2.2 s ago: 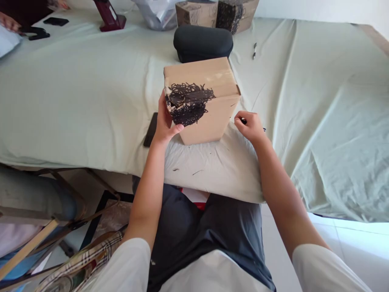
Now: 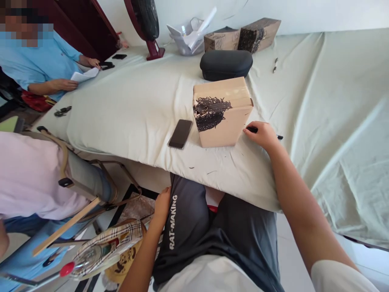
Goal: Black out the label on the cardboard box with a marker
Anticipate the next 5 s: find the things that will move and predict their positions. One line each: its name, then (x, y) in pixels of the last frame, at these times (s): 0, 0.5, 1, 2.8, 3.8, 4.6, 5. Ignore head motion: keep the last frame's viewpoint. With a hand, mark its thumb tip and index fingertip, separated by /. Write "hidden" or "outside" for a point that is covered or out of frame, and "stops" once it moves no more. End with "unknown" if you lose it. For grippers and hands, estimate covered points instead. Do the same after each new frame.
cardboard box with black scribbles: (222, 112) (222, 112) (222, 112) (230, 113) hidden (220, 117) (221, 116)
black marker pen: (265, 133) (274, 128) (201, 169) hidden (276, 128) stops
black smartphone: (180, 134) (180, 134) (180, 134) (180, 134) (182, 131) (182, 138) (196, 131)
left hand: (171, 196)/(174, 191) (171, 203)/(176, 197) (163, 209)/(165, 207) (199, 138)/(179, 104) (189, 135)/(175, 128) (199, 139)/(174, 131) (215, 137)/(187, 128)
right hand: (246, 131)/(246, 132) (272, 117)/(274, 122) (195, 170)/(194, 167) (251, 113)/(249, 120) unknown

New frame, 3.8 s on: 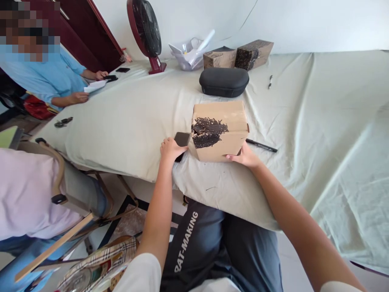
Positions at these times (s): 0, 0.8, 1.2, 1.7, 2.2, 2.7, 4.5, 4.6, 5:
cardboard box with black scribbles: hidden (219, 133) (220, 132) (220, 133) (212, 131) (215, 136) (212, 143) (211, 141) (218, 133)
black smartphone: (181, 144) (180, 159) (194, 155) (195, 153) (171, 143) hidden hidden (171, 153) (171, 153)
left hand: (187, 148)/(173, 141) (197, 159)/(172, 151) (213, 158)/(185, 150) (209, 157)/(185, 145) (179, 144)/(169, 142) (186, 160)/(181, 110) (175, 126)/(187, 129) (173, 132)/(182, 128) (187, 150)/(176, 123)

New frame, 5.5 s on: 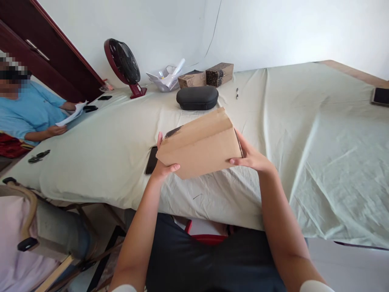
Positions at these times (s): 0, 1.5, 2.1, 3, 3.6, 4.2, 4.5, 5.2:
cardboard box with black scribbles: (201, 145) (209, 155) (200, 147) (191, 154) stops
black marker pen: hidden hidden hidden (232, 147) (231, 150) (234, 153) (235, 155) (238, 159)
left hand: (179, 165)/(160, 131) (189, 163)/(174, 136) (176, 154)/(167, 128) (174, 152)/(164, 129) (177, 155)/(168, 129) (180, 156)/(170, 129) stops
right hand: (227, 160)/(227, 123) (249, 168)/(235, 117) (222, 165)/(226, 123) (228, 147)/(226, 146) (226, 148)/(225, 151) (224, 149)/(225, 150) (224, 150)/(224, 152) (220, 152)/(221, 150)

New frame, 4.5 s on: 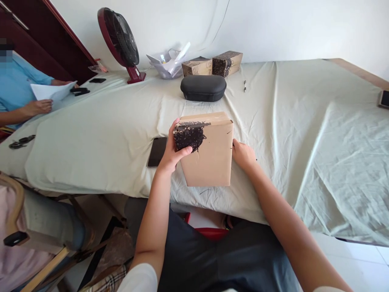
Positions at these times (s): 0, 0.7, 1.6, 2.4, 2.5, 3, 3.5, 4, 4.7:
black marker pen: (244, 152) (247, 155) (247, 143) (232, 113) (229, 122) (222, 128) (242, 117) (236, 126) (221, 147)
left hand: (192, 149)/(179, 119) (192, 149)/(179, 119) (191, 142)/(176, 118) (193, 137)/(175, 122) (193, 136)/(174, 123) (193, 135)/(175, 123) (201, 146)/(179, 122) (200, 157)/(185, 134) (205, 149)/(185, 130)
right hand: (231, 146)/(230, 147) (227, 148)/(228, 145) (247, 140)/(241, 133) (202, 109)/(204, 117) (200, 114)/(202, 122) (198, 119)/(201, 123) (214, 107)/(210, 109) (207, 115)/(207, 120) (194, 134)/(197, 139)

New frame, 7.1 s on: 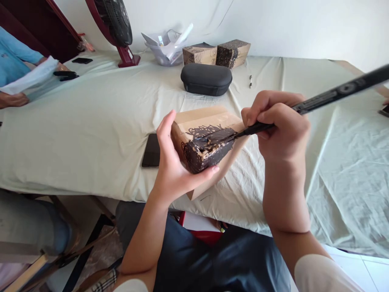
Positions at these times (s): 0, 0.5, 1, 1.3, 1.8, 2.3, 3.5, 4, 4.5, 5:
cardboard box with black scribbles: (208, 146) (196, 147) (198, 145) (194, 136) (196, 135) (195, 136) (191, 139) (192, 139) (194, 136) (205, 129)
black marker pen: (310, 105) (253, 173) (253, 139) (253, 131) (249, 150) (246, 152) (251, 141) (259, 145) stops
left hand: (222, 175)/(177, 112) (210, 161)/(159, 108) (204, 171)/(158, 105) (190, 175)/(153, 108) (190, 174)/(157, 112) (190, 173)/(157, 112) (180, 171)/(154, 121) (178, 168)/(147, 122) (170, 143)/(158, 134) (164, 146)/(142, 141)
right hand: (245, 111)/(253, 129) (212, 145)/(218, 153) unknown

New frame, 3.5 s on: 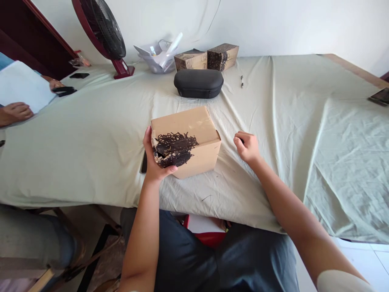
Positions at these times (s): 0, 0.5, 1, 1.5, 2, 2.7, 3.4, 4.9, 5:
cardboard box with black scribbles: (185, 142) (186, 141) (189, 138) (199, 131) (199, 129) (199, 129) (203, 123) (201, 137) (202, 137)
black marker pen: (244, 139) (252, 142) stops
black smartphone: (143, 163) (143, 163) (150, 152) (149, 152) (137, 145) (168, 156) (159, 152) (161, 174) (161, 174)
left hand: (177, 173)/(149, 128) (175, 170)/(142, 129) (167, 148)/(155, 139) (162, 151)/(141, 148) (154, 139)/(125, 133) (186, 149)/(158, 145) (168, 150)/(145, 141) (179, 165)/(159, 130) (181, 164)/(161, 131)
right hand: (234, 139)/(242, 145) (227, 153)/(216, 133) (213, 170)/(217, 128) (215, 163)/(222, 126) (213, 162)/(224, 125) (211, 162)/(223, 125) (222, 152)/(237, 120) (228, 169)/(225, 124) (228, 168)/(225, 125)

